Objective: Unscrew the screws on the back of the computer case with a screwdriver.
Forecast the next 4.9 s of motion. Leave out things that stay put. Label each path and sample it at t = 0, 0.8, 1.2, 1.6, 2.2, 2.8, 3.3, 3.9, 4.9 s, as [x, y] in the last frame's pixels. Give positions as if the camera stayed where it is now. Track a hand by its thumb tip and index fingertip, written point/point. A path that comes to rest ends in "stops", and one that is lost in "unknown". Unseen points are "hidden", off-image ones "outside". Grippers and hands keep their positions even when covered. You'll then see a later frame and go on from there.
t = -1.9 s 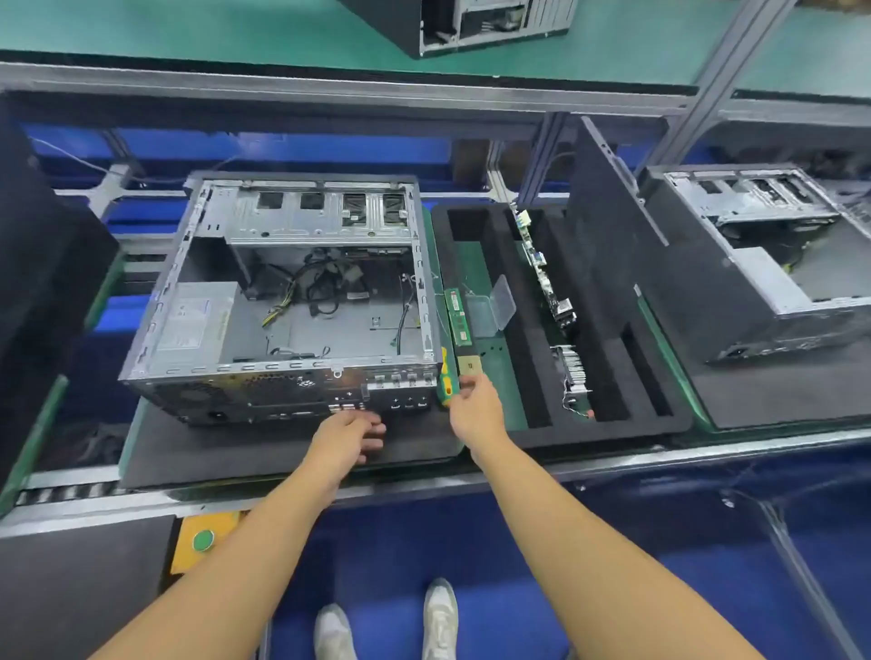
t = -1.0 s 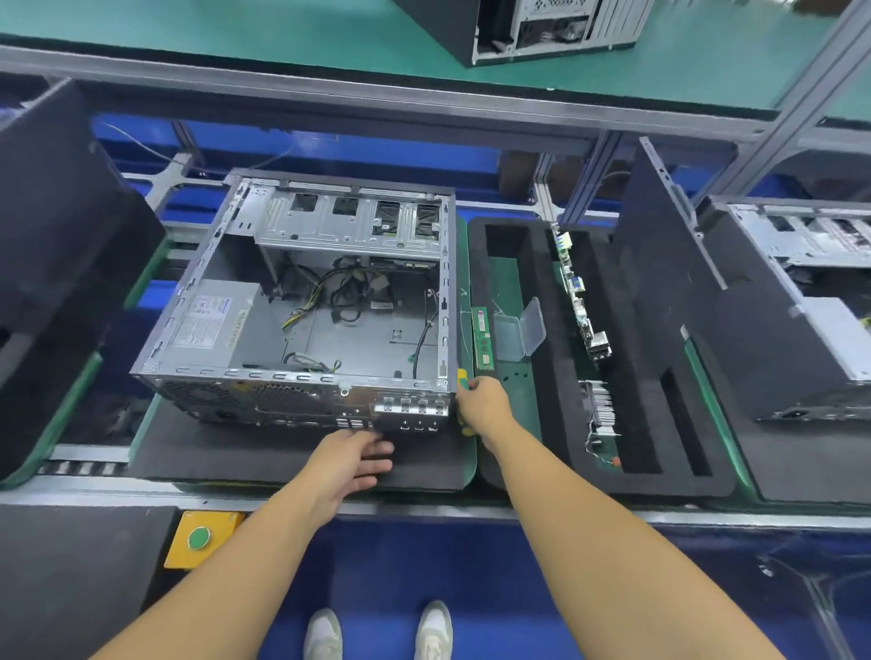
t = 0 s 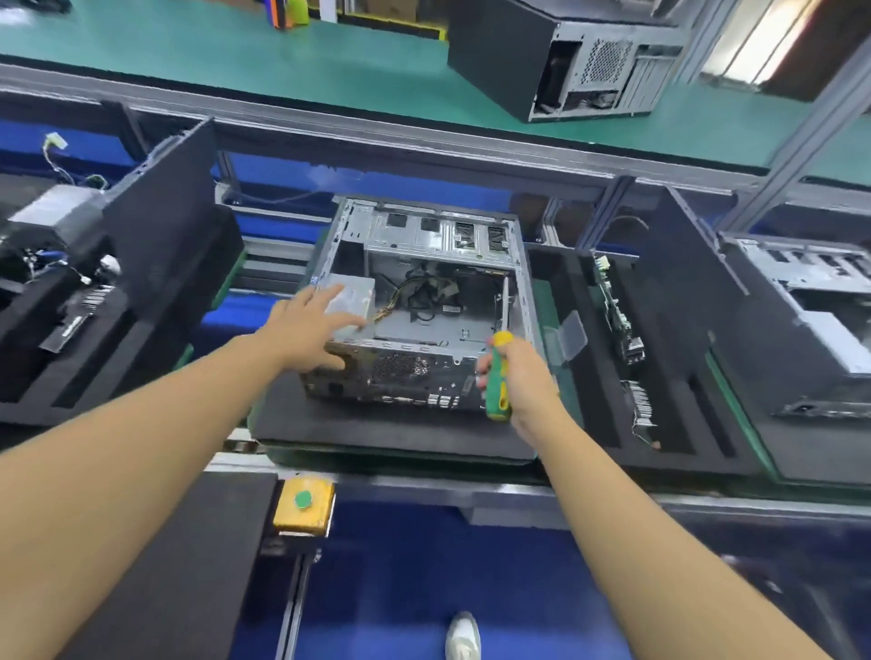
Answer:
green and yellow screwdriver: [501, 350] [384, 439] [377, 436] [381, 436] [379, 434] [387, 437] [375, 438] stops
left hand: [344, 362]/[361, 314] [362, 368]/[369, 322] [374, 378]/[387, 326] [374, 369]/[389, 340] [374, 367]/[388, 341] [371, 364]/[389, 339] [367, 367]/[373, 317] [394, 399]/[374, 428] [383, 422]/[392, 447]
right hand: [495, 346]/[485, 347] [385, 436]/[369, 430] [375, 430]/[369, 411] [379, 433]/[371, 409] [377, 430]/[374, 408] [383, 438]/[363, 432] [374, 433]/[349, 444] [353, 435]/[372, 437] [364, 458]/[346, 469]

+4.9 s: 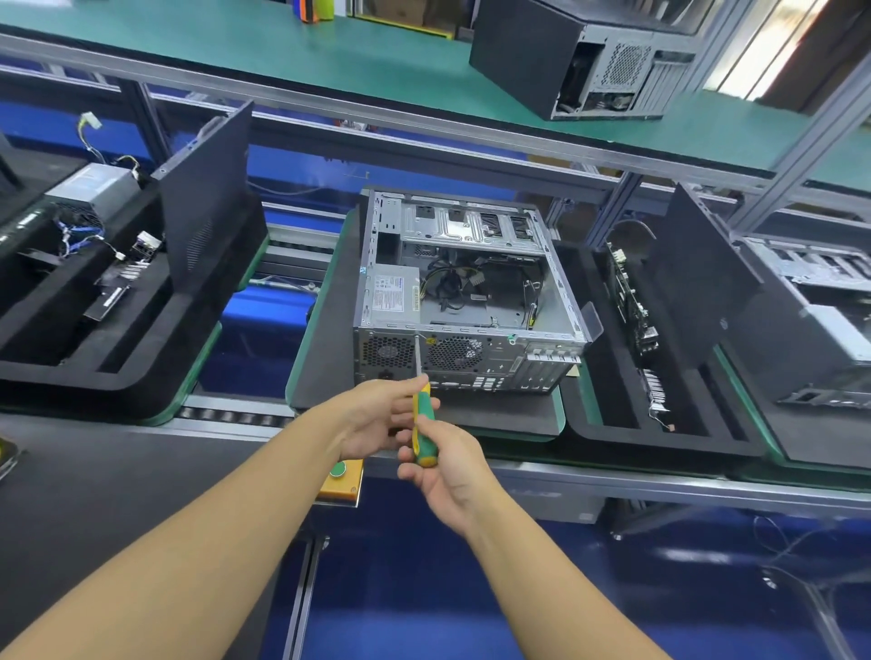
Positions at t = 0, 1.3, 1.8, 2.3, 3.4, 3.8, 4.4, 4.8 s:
green and yellow screwdriver: [422, 399] [423, 400] [425, 397] [426, 398] [442, 410] [578, 370] [702, 377] [688, 347]
left hand: [431, 385]/[439, 409] [427, 399]/[433, 398] [430, 393]/[439, 392] [419, 337]/[424, 345] [397, 392]/[411, 389] [551, 404]/[559, 403] [595, 395]/[594, 398] [600, 382]/[607, 380]
right hand: [415, 417]/[398, 426] [428, 410]/[398, 426] [431, 401]/[397, 419] [418, 408]/[422, 416] [441, 431]/[433, 428] [576, 386]/[567, 389] [703, 389]/[692, 392] [685, 359]/[680, 362]

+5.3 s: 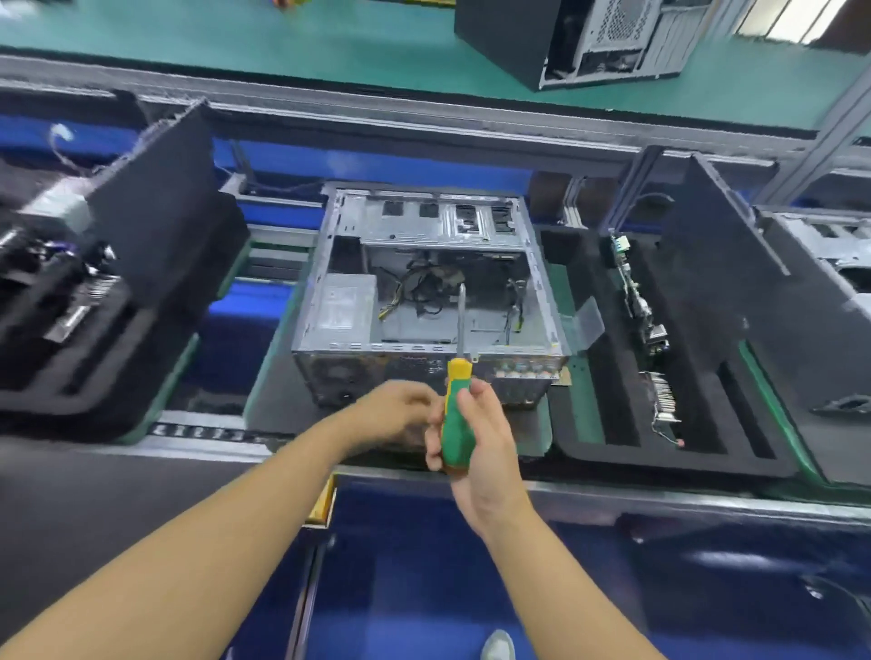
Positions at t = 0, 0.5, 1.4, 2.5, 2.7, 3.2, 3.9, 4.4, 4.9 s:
green and yellow screwdriver: [459, 378] [329, 469] [321, 463] [316, 458] [317, 456] [313, 464] stops
left hand: [430, 421]/[439, 424] [297, 407]/[291, 370] [320, 411]/[319, 407] [323, 456]/[320, 468] [328, 448]/[328, 465] [314, 444]/[334, 459] [331, 462]/[323, 478] [330, 464]/[327, 472] [330, 454]/[328, 452]
right hand: [454, 393]/[448, 392] [326, 469]/[310, 480] [317, 460]/[300, 468] [318, 462]/[296, 472] [317, 459]/[296, 475] [308, 487]/[292, 502] [278, 494]/[301, 497] [296, 490]/[306, 496] [291, 493]/[304, 492]

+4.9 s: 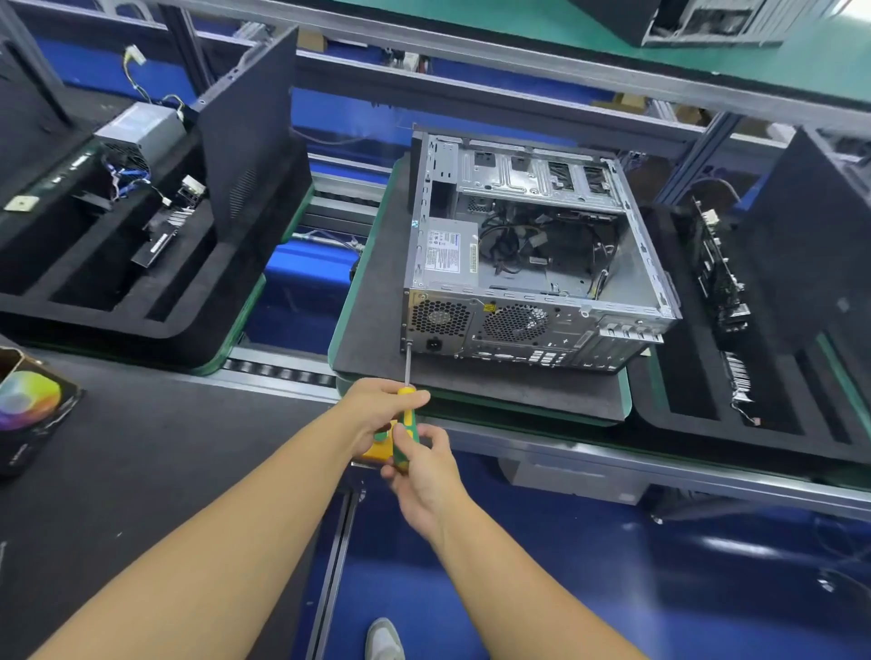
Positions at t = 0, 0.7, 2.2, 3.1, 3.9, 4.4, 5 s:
green and yellow screwdriver: [407, 403] [408, 406] [410, 409] [427, 416] [810, 331] [810, 296] [560, 344]
left hand: [428, 396]/[420, 395] [414, 403]/[404, 385] [415, 398]/[409, 385] [410, 349]/[416, 352] [688, 375]/[696, 382] [707, 392]/[703, 391] [490, 387]/[497, 389]
right hand: [392, 429]/[400, 430] [403, 416]/[392, 428] [409, 409]/[388, 424] [421, 442]/[427, 437] [804, 349]/[793, 350] [798, 321]/[787, 316] [555, 350]/[536, 351]

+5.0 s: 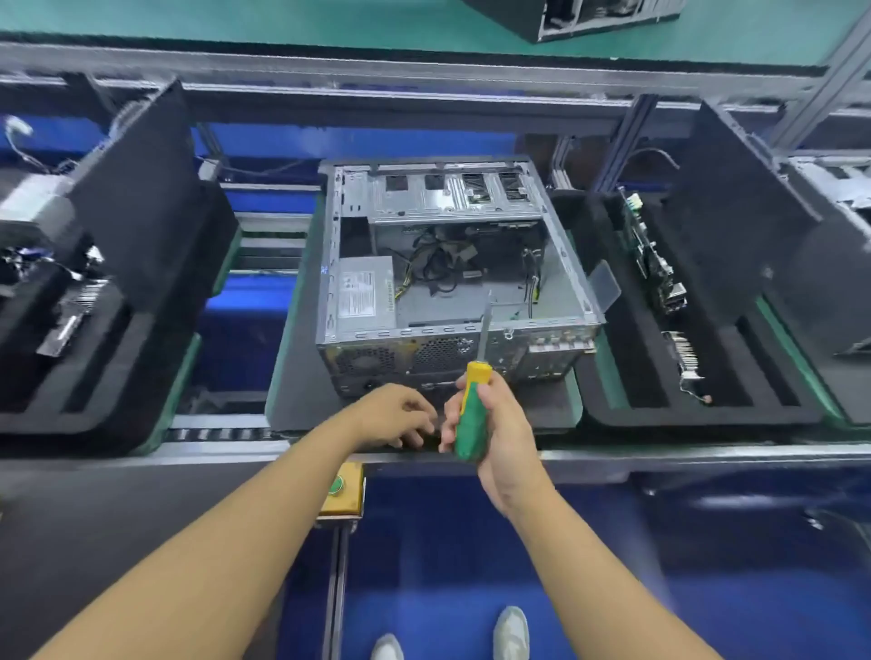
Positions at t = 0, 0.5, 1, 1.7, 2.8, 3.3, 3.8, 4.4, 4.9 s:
green and yellow screwdriver: [478, 378] [426, 472] [416, 448] [399, 454] [407, 457] [405, 455] [409, 457] [405, 457] [400, 459]
left hand: [429, 423]/[436, 424] [384, 421]/[386, 410] [412, 417]/[406, 412] [404, 424]/[397, 441] [406, 427]/[408, 443] [403, 428]/[411, 439] [414, 439]/[410, 457] [404, 438]/[414, 448] [399, 448]/[405, 444]
right hand: [474, 386]/[455, 390] [423, 469]/[415, 483] [413, 454]/[405, 472] [399, 455]/[385, 471] [405, 456]/[387, 465] [406, 455]/[392, 465] [406, 452]/[392, 471] [393, 485]/[398, 489] [405, 493]/[387, 507]

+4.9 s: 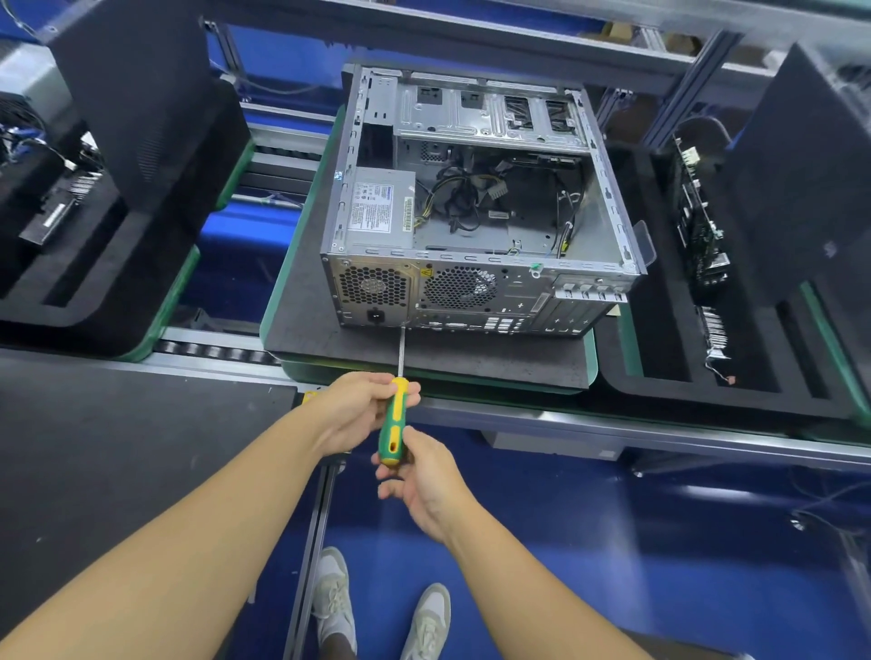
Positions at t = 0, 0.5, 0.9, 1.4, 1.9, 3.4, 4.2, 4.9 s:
green and yellow screwdriver: [399, 396] [407, 394] [406, 393] [407, 393] [405, 392] [414, 394] [508, 386] [799, 415]
left hand: [399, 385]/[405, 383] [407, 391]/[414, 388] [414, 394]/[404, 383] [425, 398]/[414, 399] [422, 394]/[413, 390] [407, 326]/[391, 329] [434, 324]/[438, 338] [645, 349]/[645, 342]
right hand: [400, 430]/[379, 442] [411, 421]/[382, 432] [393, 419]/[395, 425] [386, 422]/[397, 417] [383, 424]/[392, 420] [404, 419]/[416, 410] [499, 404]/[497, 401] [788, 425]/[770, 420]

